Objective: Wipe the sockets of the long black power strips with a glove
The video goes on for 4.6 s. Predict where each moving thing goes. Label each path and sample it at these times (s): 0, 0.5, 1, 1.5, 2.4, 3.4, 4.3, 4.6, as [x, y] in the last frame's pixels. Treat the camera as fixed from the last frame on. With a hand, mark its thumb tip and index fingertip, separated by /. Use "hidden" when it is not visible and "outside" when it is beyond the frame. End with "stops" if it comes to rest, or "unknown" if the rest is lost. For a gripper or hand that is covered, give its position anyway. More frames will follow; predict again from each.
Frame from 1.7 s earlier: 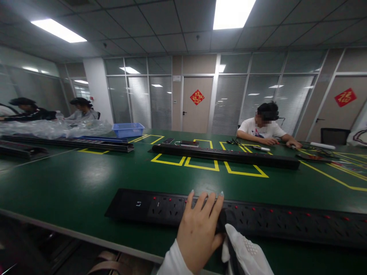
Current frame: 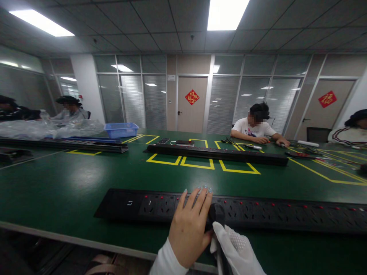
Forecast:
right hand: [213, 231]/[211, 245] [214, 221]/[211, 246] [216, 219]/[212, 246] [213, 222]/[214, 251] stops

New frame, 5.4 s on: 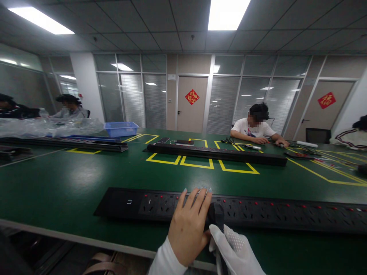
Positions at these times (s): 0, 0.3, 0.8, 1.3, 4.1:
black plug with thick cable: [216, 213] [216, 213] [216, 213] [245, 212] [231, 213]
left hand: [203, 219]/[212, 192] [203, 219]/[212, 191] [200, 219]/[212, 192] [221, 223]/[213, 193] [220, 222]/[212, 191]
right hand: [211, 219]/[209, 242] [210, 221]/[210, 241] [211, 226]/[211, 245] [249, 215]/[242, 249] [230, 221]/[229, 248]

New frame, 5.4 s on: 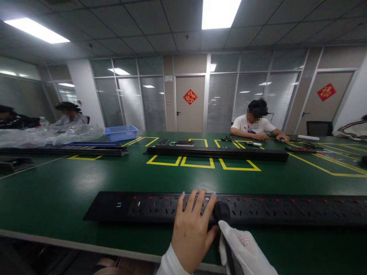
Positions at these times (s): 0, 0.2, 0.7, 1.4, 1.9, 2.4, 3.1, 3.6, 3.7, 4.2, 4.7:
right hand: [218, 213]/[221, 253] [217, 214]/[225, 259] stops

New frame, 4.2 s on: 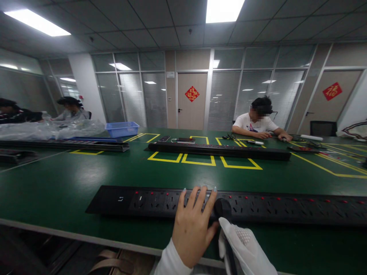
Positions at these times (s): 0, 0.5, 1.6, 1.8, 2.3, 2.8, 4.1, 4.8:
right hand: [220, 213]/[223, 254] [221, 213]/[223, 255] [219, 216]/[221, 249] [220, 216]/[221, 252] [217, 217]/[221, 252] [216, 217]/[223, 252] [211, 223]/[220, 247] [211, 221]/[218, 245]

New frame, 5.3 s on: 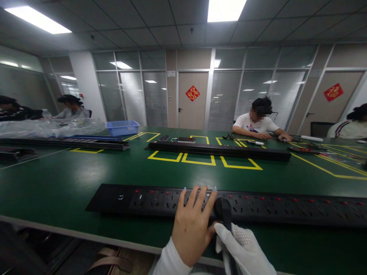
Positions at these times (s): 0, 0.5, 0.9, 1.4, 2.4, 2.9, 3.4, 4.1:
black plug with thick cable: [222, 209] [233, 209] [242, 209] [241, 210] [231, 209] [222, 209] stops
left hand: [218, 216]/[217, 190] [220, 216]/[217, 191] [220, 215]/[218, 191] [220, 216]/[218, 192] [211, 212]/[211, 190] [221, 216]/[217, 188] stops

